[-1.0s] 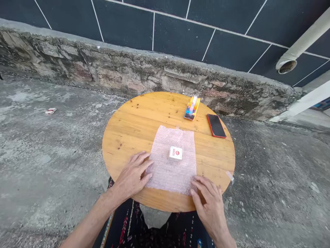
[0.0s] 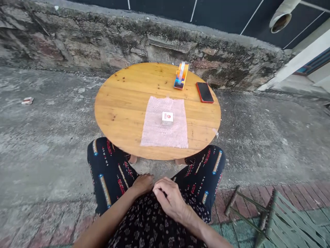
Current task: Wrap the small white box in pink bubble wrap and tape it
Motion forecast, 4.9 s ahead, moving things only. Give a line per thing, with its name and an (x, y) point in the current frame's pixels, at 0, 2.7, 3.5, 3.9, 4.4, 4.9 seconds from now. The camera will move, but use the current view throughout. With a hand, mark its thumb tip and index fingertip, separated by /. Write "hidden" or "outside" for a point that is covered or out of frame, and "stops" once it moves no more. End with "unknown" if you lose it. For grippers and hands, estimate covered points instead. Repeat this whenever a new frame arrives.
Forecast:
right hand: (157, 190)/(155, 197) (182, 160)/(180, 159) (168, 121)/(165, 110) (166, 123)/(164, 112) stops

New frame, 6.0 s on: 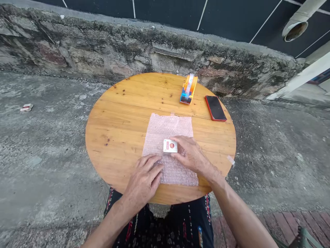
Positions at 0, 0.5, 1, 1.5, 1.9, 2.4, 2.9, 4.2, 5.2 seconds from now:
pink bubble wrap sheet: (170, 149) (168, 149) (169, 149) (170, 146) (171, 137) stops
left hand: (160, 171)/(166, 167) (159, 171)/(165, 167) (155, 176)/(161, 171) (158, 175)/(163, 171) (159, 148)/(161, 150) (161, 141)/(159, 145) (161, 156)/(165, 157) (164, 145)/(166, 148) (166, 140)/(166, 141)
right hand: (173, 153)/(169, 139) (174, 151)/(169, 139) (180, 178)/(178, 172) (184, 173)/(181, 175) (191, 150)/(189, 147) (187, 144)/(187, 138) (189, 137)/(185, 131) (189, 153)/(187, 137) (191, 141)/(195, 130)

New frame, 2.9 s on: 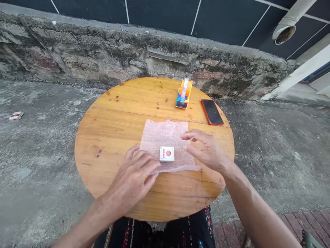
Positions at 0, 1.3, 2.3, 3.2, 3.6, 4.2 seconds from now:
small white box with red logo: (167, 154) (167, 154) (167, 154) (167, 162) stops
left hand: (156, 168)/(161, 169) (159, 156)/(161, 158) (161, 149)/(162, 150) (158, 156)/(166, 150) (158, 157)/(165, 153) (161, 156)/(160, 158)
right hand: (185, 146)/(181, 139) (186, 163)/(183, 145) (188, 149)/(192, 136) (168, 174)/(166, 146) (182, 156)/(177, 142) (178, 159)/(173, 147)

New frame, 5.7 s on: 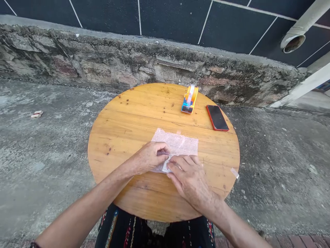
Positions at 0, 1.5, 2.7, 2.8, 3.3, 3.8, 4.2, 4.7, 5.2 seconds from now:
small white box with red logo: (169, 165) (168, 166) (166, 167) (167, 167) (171, 167) (173, 168) (175, 170) (172, 169) (171, 167)
pink bubble wrap sheet: (173, 152) (171, 152) (174, 151) (176, 151) (179, 151) stops
left hand: (165, 156)/(169, 157) (160, 159)/(153, 164) (165, 161)/(165, 160) (165, 161)/(165, 160) (171, 162)/(169, 164) (174, 164)/(173, 165) (168, 166)/(175, 172) (166, 167)/(175, 171) (162, 175)/(170, 168)
right hand: (170, 173)/(168, 169) (171, 173)/(167, 165) (169, 172)/(168, 170) (169, 172)/(168, 170) (171, 171)/(171, 160) (171, 173)/(171, 155) (176, 174)/(173, 157) (181, 174)/(170, 164) (181, 174)/(173, 175)

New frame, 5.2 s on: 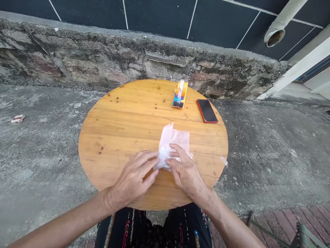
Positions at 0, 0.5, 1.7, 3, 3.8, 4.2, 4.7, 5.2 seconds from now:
pink bubble wrap sheet: (171, 146) (174, 145) (175, 151) (172, 151) (170, 150) (170, 151) (170, 149) (168, 148)
left hand: (155, 168)/(163, 160) (159, 168)/(170, 162) (163, 170)/(172, 165) (160, 171)/(169, 166) stops
right hand: (174, 165)/(167, 167) (174, 169)/(165, 165) (192, 167)/(189, 164) (180, 160)/(181, 164) (177, 160)/(180, 163) (176, 161)/(177, 161) (175, 160)/(177, 160) (171, 155)/(173, 158)

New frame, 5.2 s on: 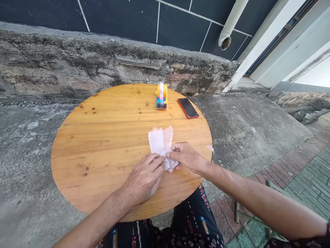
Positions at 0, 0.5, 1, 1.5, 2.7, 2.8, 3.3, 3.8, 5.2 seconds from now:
left hand: (160, 171)/(167, 167) (157, 171)/(167, 167) (158, 172)/(164, 171) (158, 168)/(163, 165) (162, 163)/(167, 166) stops
right hand: (166, 155)/(168, 158) (170, 158)/(164, 159) (172, 166)/(161, 163) (171, 168)/(160, 164) (177, 149)/(169, 146) (177, 143)/(170, 142) (174, 144)/(170, 148) (165, 145)/(166, 149) (172, 172)/(168, 155)

